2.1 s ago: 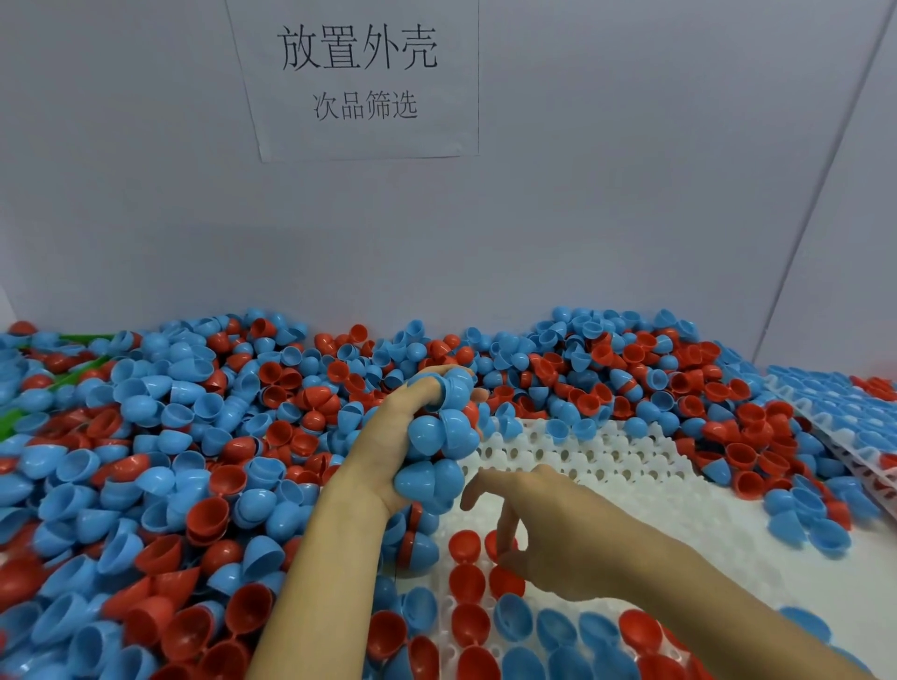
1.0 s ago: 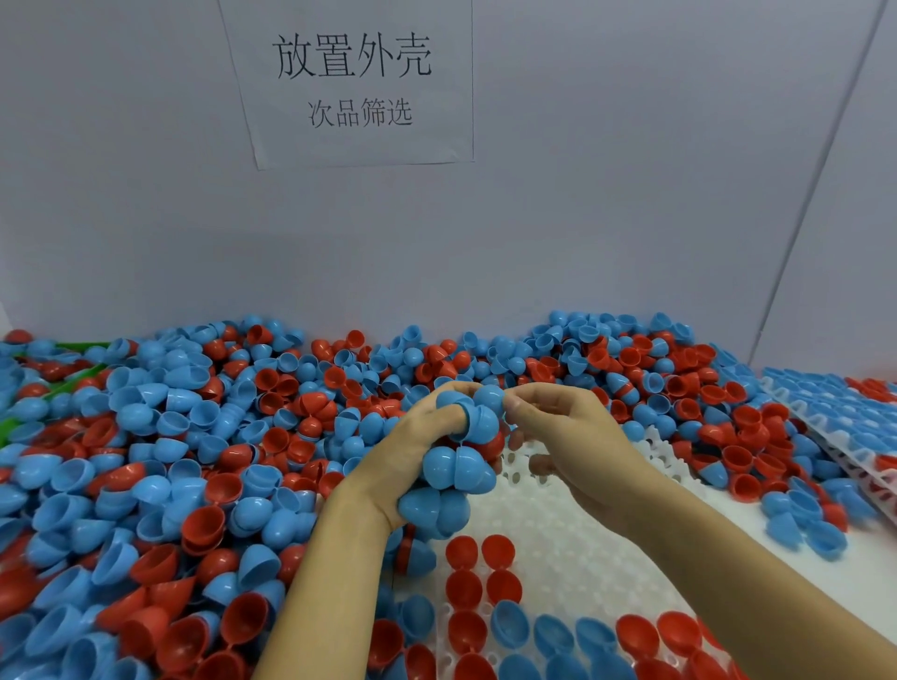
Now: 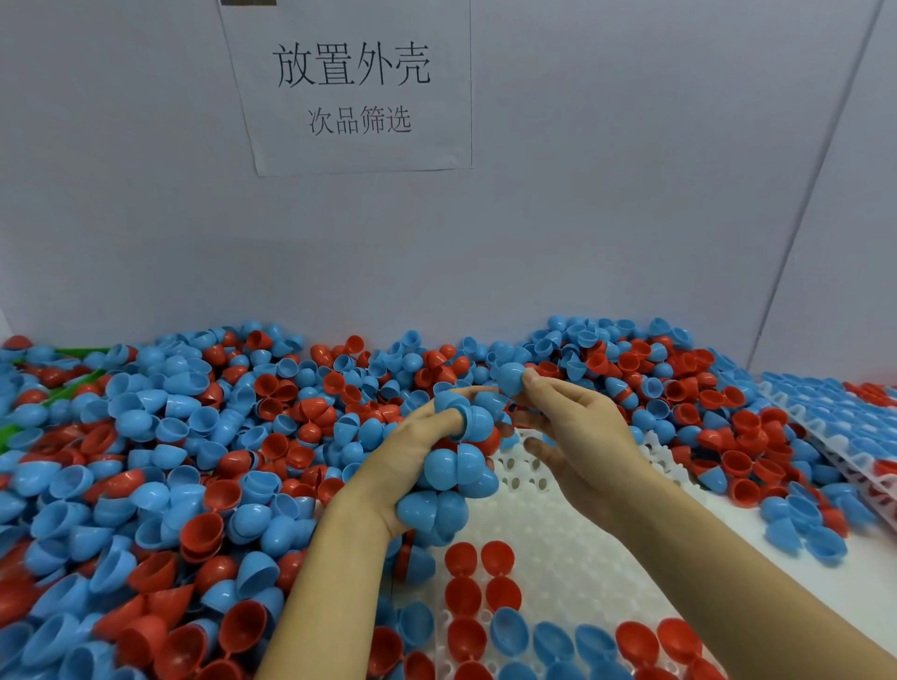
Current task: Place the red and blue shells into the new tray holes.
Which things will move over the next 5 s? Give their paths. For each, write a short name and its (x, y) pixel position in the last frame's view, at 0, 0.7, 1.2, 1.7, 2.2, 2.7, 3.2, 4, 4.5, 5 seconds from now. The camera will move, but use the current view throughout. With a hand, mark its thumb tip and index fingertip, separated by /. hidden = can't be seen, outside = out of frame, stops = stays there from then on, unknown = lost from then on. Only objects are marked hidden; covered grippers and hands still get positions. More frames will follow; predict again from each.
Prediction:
handful of blue and red shells: (451, 467) (443, 466) (445, 465) (446, 469) (464, 498) (451, 486) stops
blue hinged shell: (505, 388) (538, 437) (535, 581) stops
blue hinged shell: hidden hidden hidden hidden (494, 439) (497, 418) (500, 429) (516, 418) (504, 416) (541, 461)
blue hinged shell: hidden hidden hidden hidden (476, 518) (503, 604) stops
left hand: (485, 410)/(506, 400) (464, 411)/(482, 406) (460, 405)/(480, 402) (472, 406)/(502, 426) (495, 436)/(522, 430) (481, 415)/(506, 435) (473, 409)/(498, 426) (477, 415)/(509, 419) (479, 423)/(495, 437) (476, 419)/(508, 432)
right hand: (524, 373)/(504, 383) (533, 439)/(543, 448) (528, 577)/(528, 561) (521, 493)/(526, 508) (479, 395)/(469, 394) (510, 392)/(505, 390) (507, 420)/(507, 406) (513, 427)/(529, 417) (508, 413)/(505, 409) (534, 461)/(530, 452)

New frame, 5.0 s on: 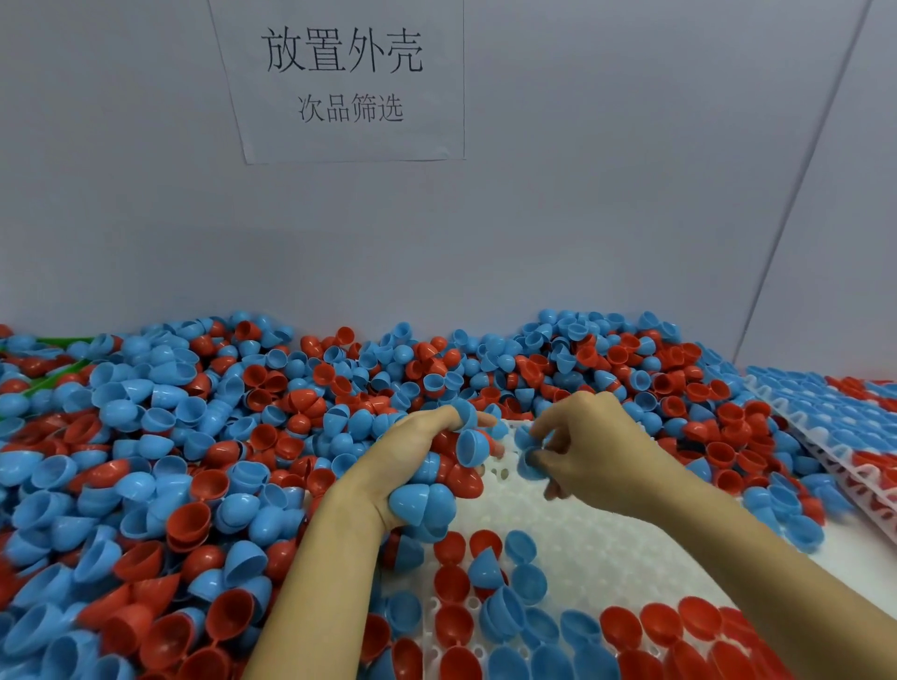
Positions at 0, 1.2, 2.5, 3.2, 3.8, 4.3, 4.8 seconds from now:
handful of blue and red shells: (440, 475) (433, 469) (471, 484) (463, 484) stops
blue hinged shell: (530, 451) (561, 573) (563, 565) stops
blue hinged shell: (495, 593) (495, 593) (537, 413) (506, 420) (535, 428) (583, 533) (582, 533)
blue hinged shell: (469, 436) (459, 428) (506, 447) (479, 439) stops
left hand: (466, 410)/(497, 422) (455, 401)/(482, 414) (503, 422)/(524, 437) (489, 413)/(512, 427) stops
right hand: (522, 451)/(519, 442) (524, 568)/(513, 545) (531, 426)/(532, 404) (511, 428)/(503, 406) (554, 424)/(529, 427) (592, 509)/(593, 481) (572, 532)/(561, 508)

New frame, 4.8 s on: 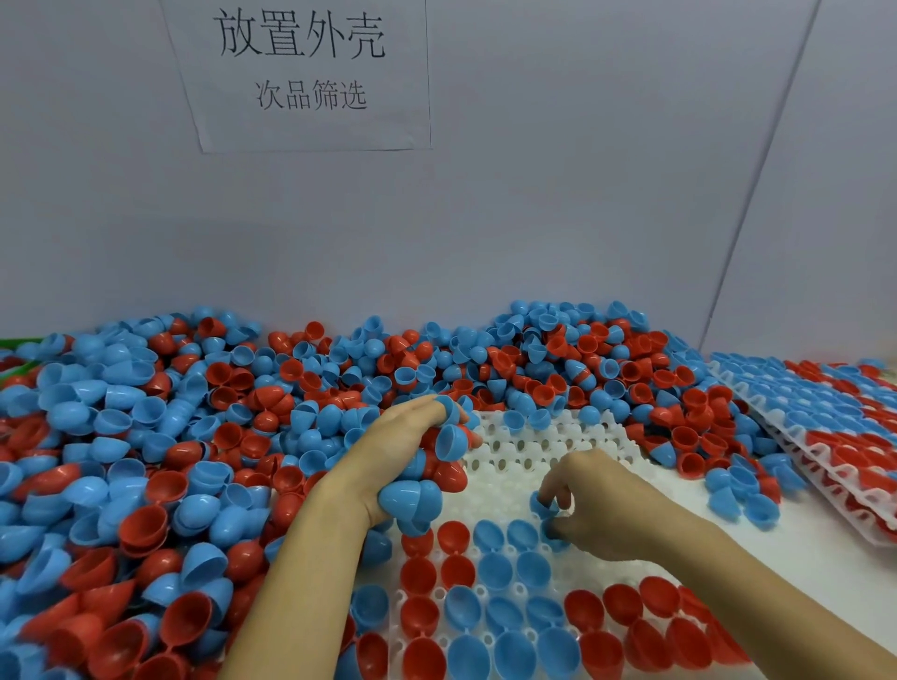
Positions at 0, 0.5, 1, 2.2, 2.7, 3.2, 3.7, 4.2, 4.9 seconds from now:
blue hinged shell: (549, 520) (560, 552) (561, 553) (549, 554) stops
blue hinged shell: (450, 430) (448, 430) (448, 429) (450, 431) (449, 430) (449, 431) (446, 429) (453, 422) (483, 407)
left hand: (454, 407)/(472, 417) (454, 405)/(473, 417) (453, 403)/(474, 417) (453, 403)/(472, 415) (452, 401)/(471, 412) (450, 400)/(468, 412) (450, 400)/(468, 411) (451, 396)/(472, 410) (469, 383)/(487, 396)
right hand: (540, 519)/(530, 496) (554, 553)/(544, 529) (554, 539)/(540, 511) outside/(512, 598) unknown

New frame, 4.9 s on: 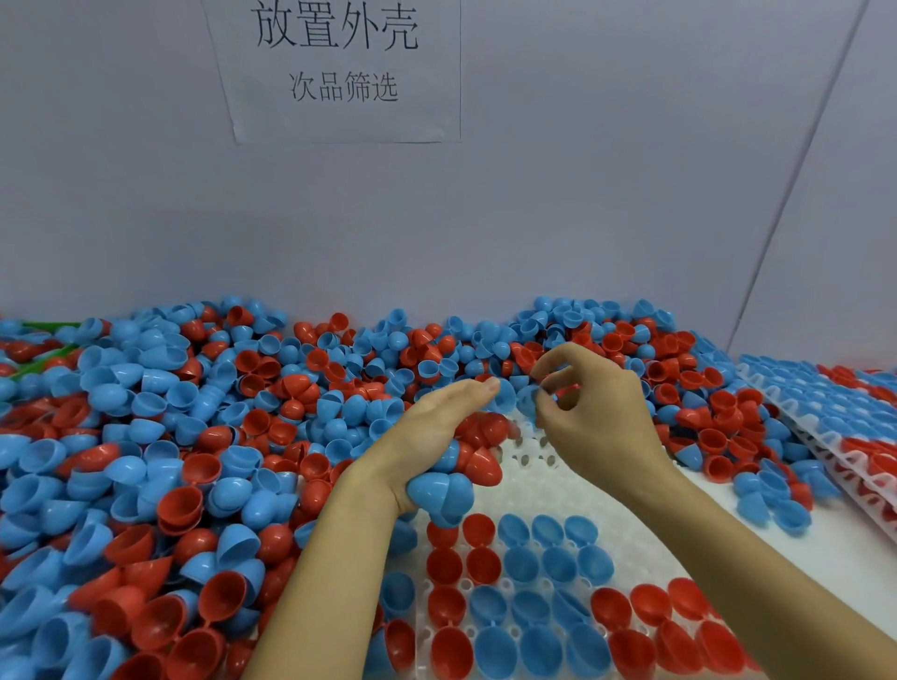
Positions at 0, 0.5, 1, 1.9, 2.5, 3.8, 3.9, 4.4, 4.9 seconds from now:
handful of blue and red shells: (460, 467) (478, 476) (450, 445) (470, 456) (462, 475) (462, 481) (461, 482) (450, 454) (449, 455)
blue hinged shell: (516, 401) (536, 394) (634, 525) (623, 547) stops
red hinged shell: hidden hidden hidden (500, 413) (526, 395) (524, 405) (525, 406) (649, 506) (657, 549)
left hand: (500, 377)/(517, 390) (534, 399)/(541, 397) (459, 377)/(471, 383) (484, 385)/(504, 387) (500, 374)/(511, 397) (514, 392)/(518, 408) (515, 394)/(524, 406) (452, 402)/(467, 386) (454, 403)/(468, 388)
right hand: (535, 385)/(532, 369) (532, 386)/(531, 380) (618, 521)/(612, 506) (505, 420)/(503, 396) (530, 400)/(522, 417) (523, 397)/(516, 393) (527, 398)/(517, 392) (645, 501)/(633, 497) (652, 540)/(634, 531)

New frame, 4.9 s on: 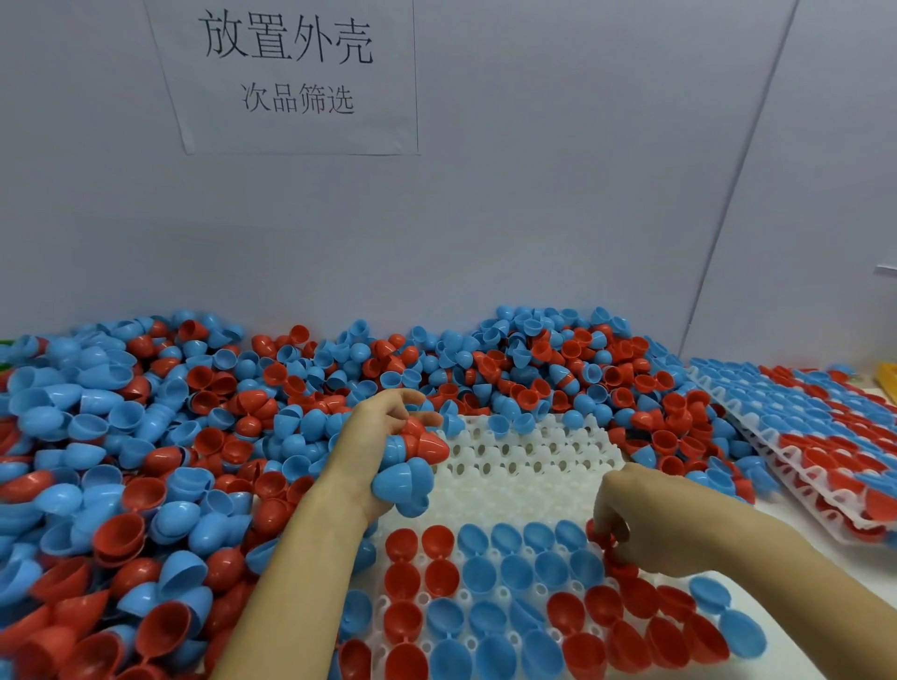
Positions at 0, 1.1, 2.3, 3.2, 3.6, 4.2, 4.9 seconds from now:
handful of blue and red shells: (408, 467) (442, 425) (383, 426) (336, 401) (274, 413) (309, 429) (349, 467)
red shell: hidden hidden (489, 481) (400, 418) hidden hidden hidden
blue shell: hidden hidden hidden hidden hidden (274, 369) (360, 372)
red hinged shell: hidden hidden hidden hidden hidden (306, 387) (330, 398)
left hand: (412, 414)/(427, 399) (436, 384)/(435, 378) (379, 378)/(379, 392) (320, 351)/(318, 364) (255, 367)/(257, 378) (305, 357)/(331, 365) (388, 387)/(387, 394)
right hand: (607, 541)/(590, 533) (423, 425)/(436, 394) (479, 491)/(475, 459) (383, 419)/(380, 410) (315, 410)/(324, 412) (283, 359)/(274, 345) (361, 361)/(349, 371)

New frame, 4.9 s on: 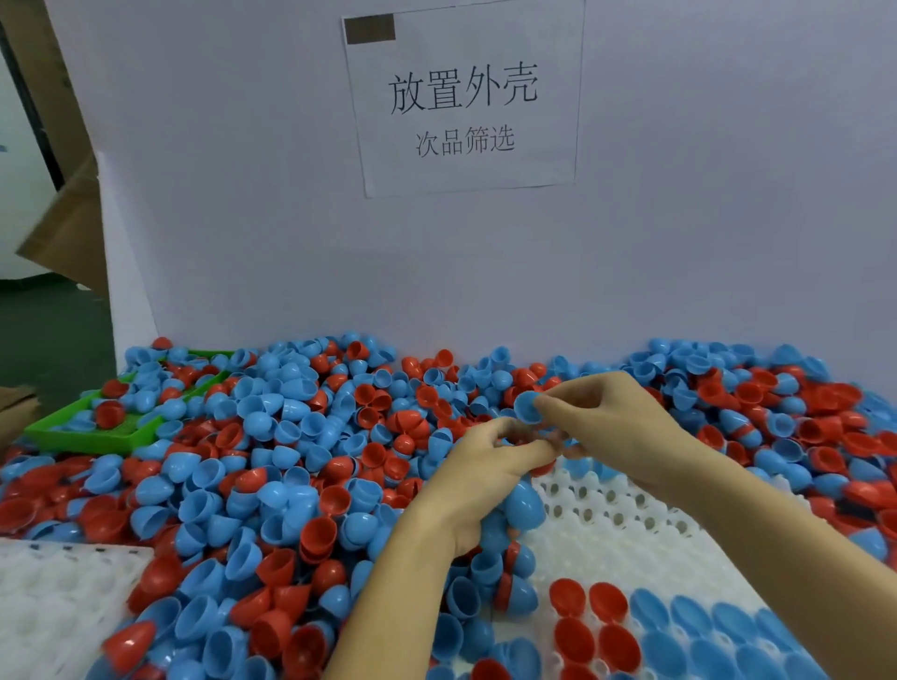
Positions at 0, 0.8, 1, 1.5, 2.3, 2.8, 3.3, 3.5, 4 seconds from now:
handful of blue and red shells: (519, 505) (519, 491) (518, 488) (509, 486) (528, 506) (521, 496) (531, 509) (535, 506) (575, 470)
blue shell: (530, 408) (614, 462) (713, 588) (208, 280) hidden hidden hidden hidden hidden
red hinged shell: (499, 431) (531, 449) (525, 445) (518, 447) (542, 427) (559, 436) (563, 422) (614, 426) (874, 584)
left hand: (562, 427)/(555, 433) (548, 424)/(546, 440) (538, 417)/(536, 433) (528, 415)/(528, 429) (578, 445)/(553, 412) (548, 411)/(554, 424) (573, 431)/(576, 409) (561, 425)/(575, 423) (576, 394)/(600, 408)
right hand: (531, 397)/(519, 406) (605, 455)/(596, 458) (698, 574)/(676, 594) (523, 392)/(483, 348) (541, 416)/(534, 413) (552, 420)/(538, 418) (563, 430)/(552, 437) (616, 436)/(603, 439) (852, 574)/(849, 577)

